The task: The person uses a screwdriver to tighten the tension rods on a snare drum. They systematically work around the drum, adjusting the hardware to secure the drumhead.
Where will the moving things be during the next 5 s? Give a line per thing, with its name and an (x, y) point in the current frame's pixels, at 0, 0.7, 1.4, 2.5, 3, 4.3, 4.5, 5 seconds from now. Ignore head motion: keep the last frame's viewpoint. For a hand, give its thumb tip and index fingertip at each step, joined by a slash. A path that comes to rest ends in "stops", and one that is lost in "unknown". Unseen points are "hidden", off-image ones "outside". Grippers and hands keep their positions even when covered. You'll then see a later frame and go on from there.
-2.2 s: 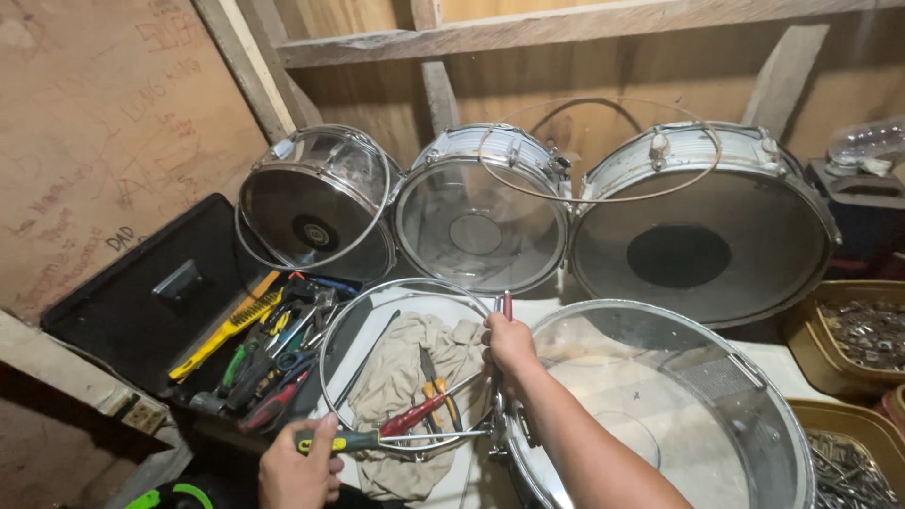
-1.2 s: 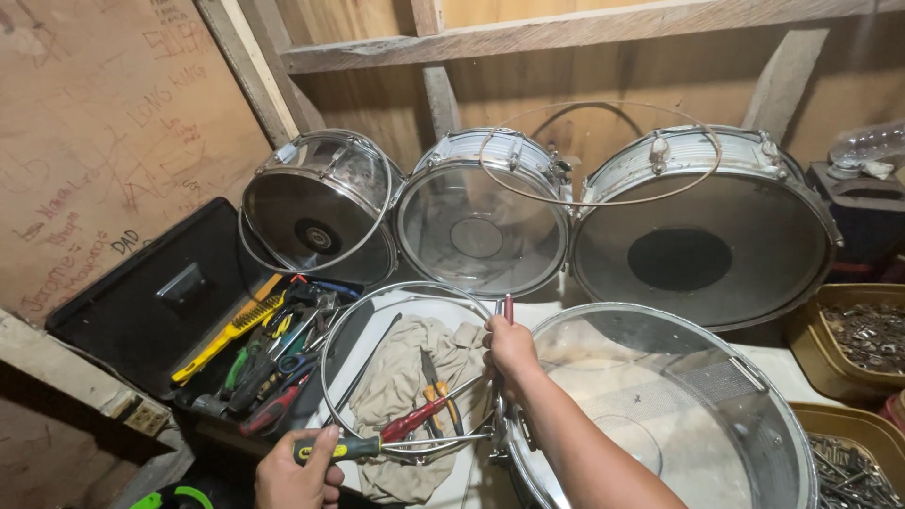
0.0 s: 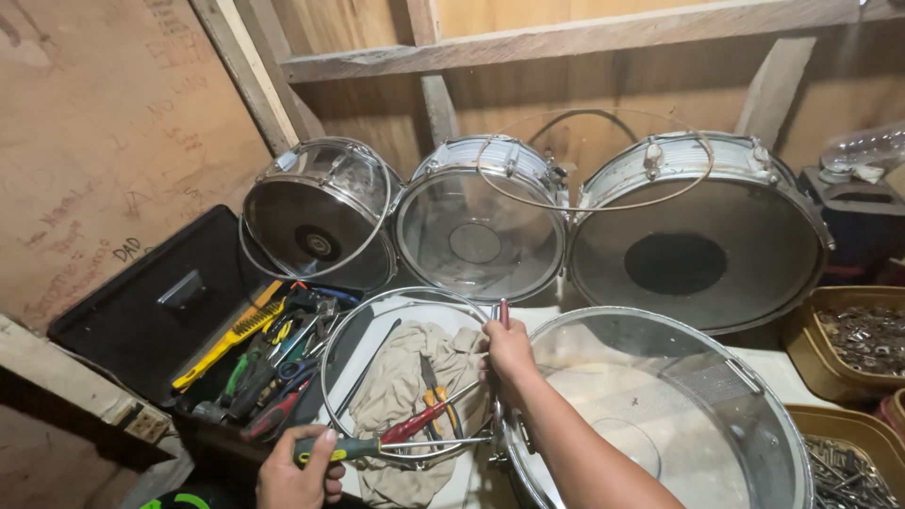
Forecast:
green and yellow screwdriver: (373, 447) (336, 462) (327, 481) (346, 478) (342, 482) (346, 482) (362, 479) (381, 477)
dark red-handled pliers: (501, 368) (543, 384) (520, 412) (532, 435) (523, 428) (515, 400) (516, 393) (523, 403)
left hand: (331, 429)/(332, 435) (279, 452)/(282, 458) (268, 472)/(273, 478) (287, 472)/(294, 477) (284, 476)/(292, 484) (292, 477)/(298, 482) (308, 469)/(316, 476) (330, 465)/(337, 470)
right hand: (488, 327)/(491, 327) (553, 397)/(527, 334) (530, 431)/(504, 366) (530, 460)/(523, 393) (524, 448)/(516, 384) (509, 393)/(515, 382) (511, 387)/(531, 365) (522, 374)/(523, 352)

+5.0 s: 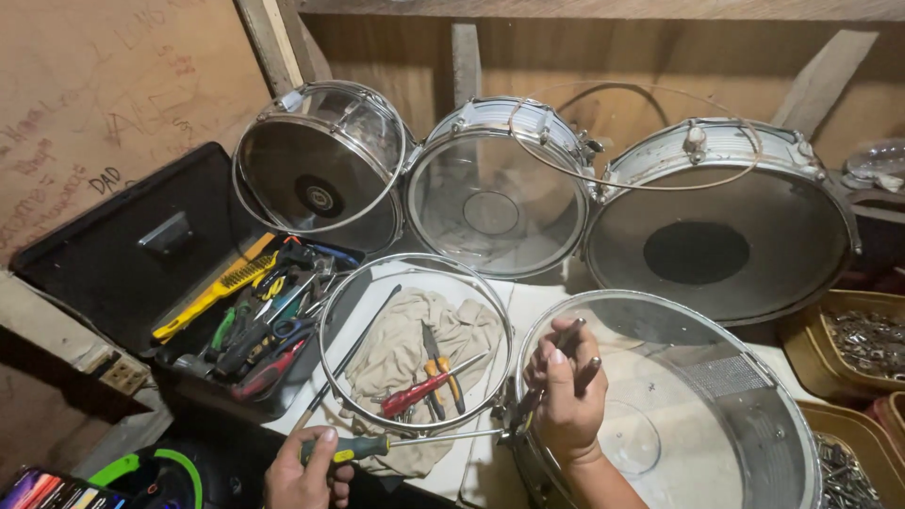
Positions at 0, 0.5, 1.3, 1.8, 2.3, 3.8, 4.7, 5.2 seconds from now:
left hand: (330, 429)/(336, 435) (332, 425)/(339, 442) (335, 426)/(333, 453) (337, 448)/(335, 440) (335, 485)/(333, 447) (339, 466)/(337, 435) (339, 460)/(340, 435) (345, 437)/(358, 426)

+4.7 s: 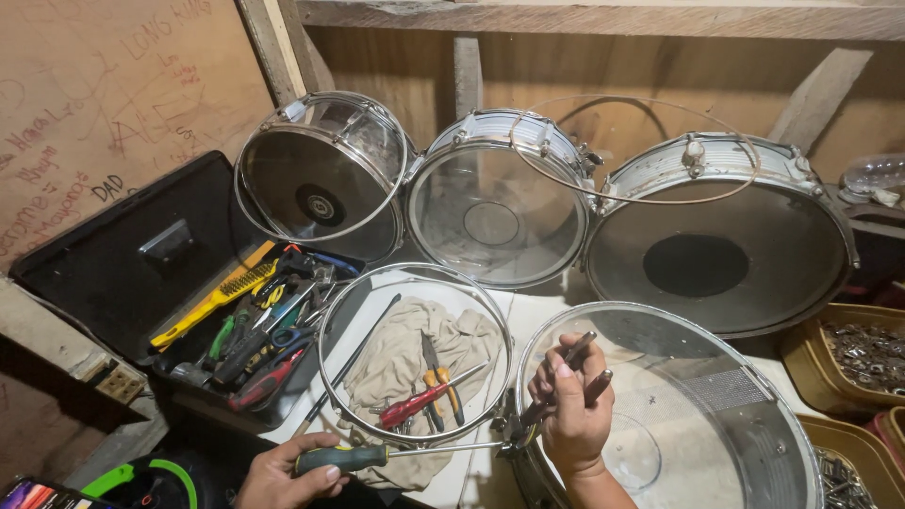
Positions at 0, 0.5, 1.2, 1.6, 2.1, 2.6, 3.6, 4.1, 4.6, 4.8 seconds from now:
dark red-handled pliers: (553, 393) (552, 393) (550, 393) (550, 393) (555, 395) (549, 398) (563, 422) (542, 401) (532, 404) (533, 401)
left hand: (337, 470)/(338, 445) (343, 446)/(356, 435) (349, 451)/(354, 443) (342, 443)/(348, 444) stops
right hand: (560, 365)/(561, 344) (556, 364)/(558, 344) (558, 362)/(563, 361) (563, 354)/(592, 354) (569, 372)/(565, 340) (561, 397)/(564, 353) (574, 424)/(609, 379) (557, 395)/(568, 348) (542, 404)/(546, 350) (544, 397)/(552, 345)

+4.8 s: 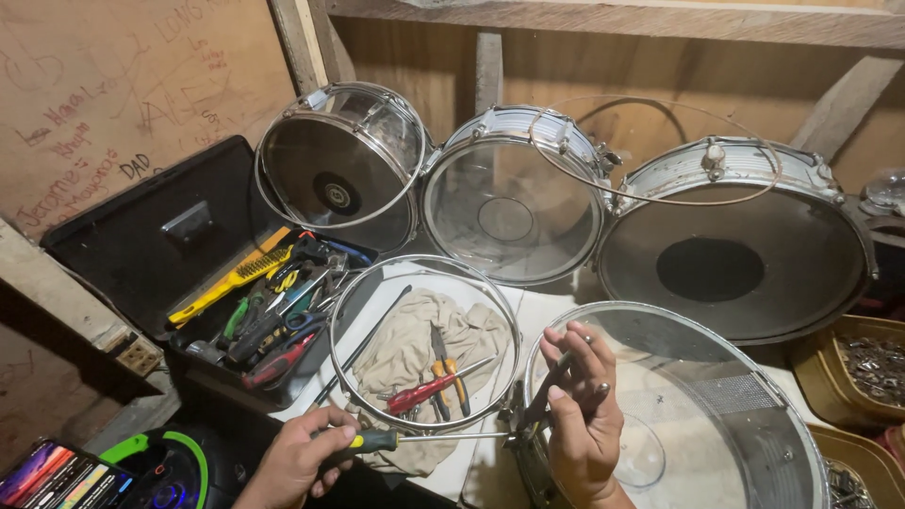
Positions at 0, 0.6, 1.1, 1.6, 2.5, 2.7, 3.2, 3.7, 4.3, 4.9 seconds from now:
left hand: (352, 428)/(355, 430) (352, 429)/(353, 433) (357, 418)/(354, 445) (360, 424)/(342, 460) (366, 450)/(360, 459) (385, 438)/(374, 465) (382, 446)/(347, 451) (392, 452)/(341, 461) (392, 441)/(358, 442) (394, 445)/(353, 449)
right hand: (557, 391)/(567, 340) (557, 396)/(589, 339) (556, 376)/(553, 359) (559, 388)/(560, 371) (558, 392)/(563, 374) (561, 394)/(570, 376) (560, 393)/(567, 376) (566, 392)/(573, 375) stops

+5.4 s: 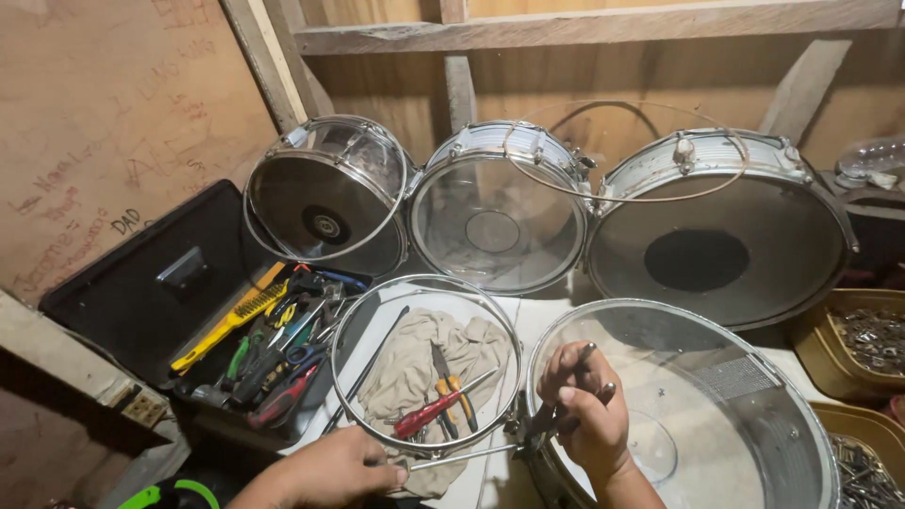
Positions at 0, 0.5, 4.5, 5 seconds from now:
green and yellow screwdriver: (403, 469) (354, 418) (384, 347) (384, 347)
dark red-handled pliers: (560, 404) (553, 413) (544, 394) (537, 388)
left hand: (401, 476)/(367, 490) (358, 439)/(352, 435) unknown
right hand: (563, 392)/(566, 373) (560, 400)/(565, 377) (551, 399)/(559, 382) (542, 392)/(552, 376)

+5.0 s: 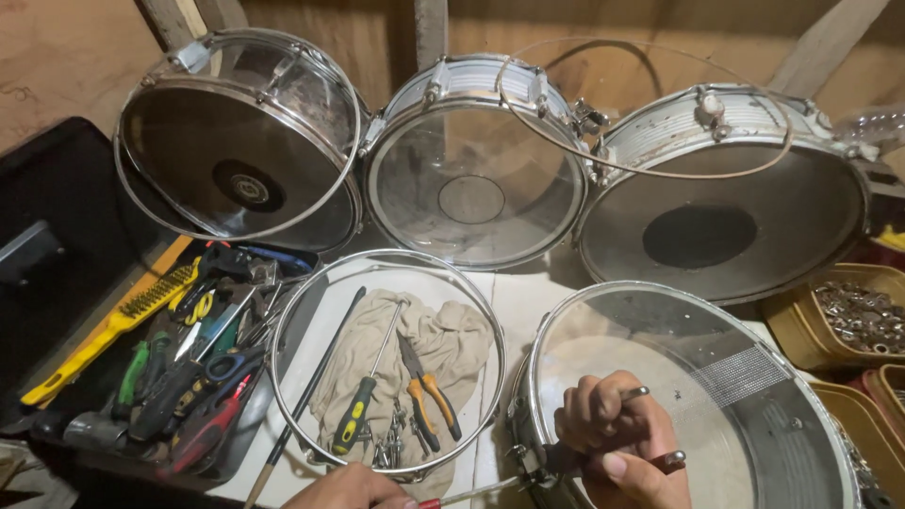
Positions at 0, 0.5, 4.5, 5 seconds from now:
dark red-handled pliers: (594, 445) (590, 452) (565, 396) (564, 371)
right hand: (611, 459)/(606, 423) (604, 469)/(603, 429) (558, 408)/(514, 335) (554, 358)/(553, 293)

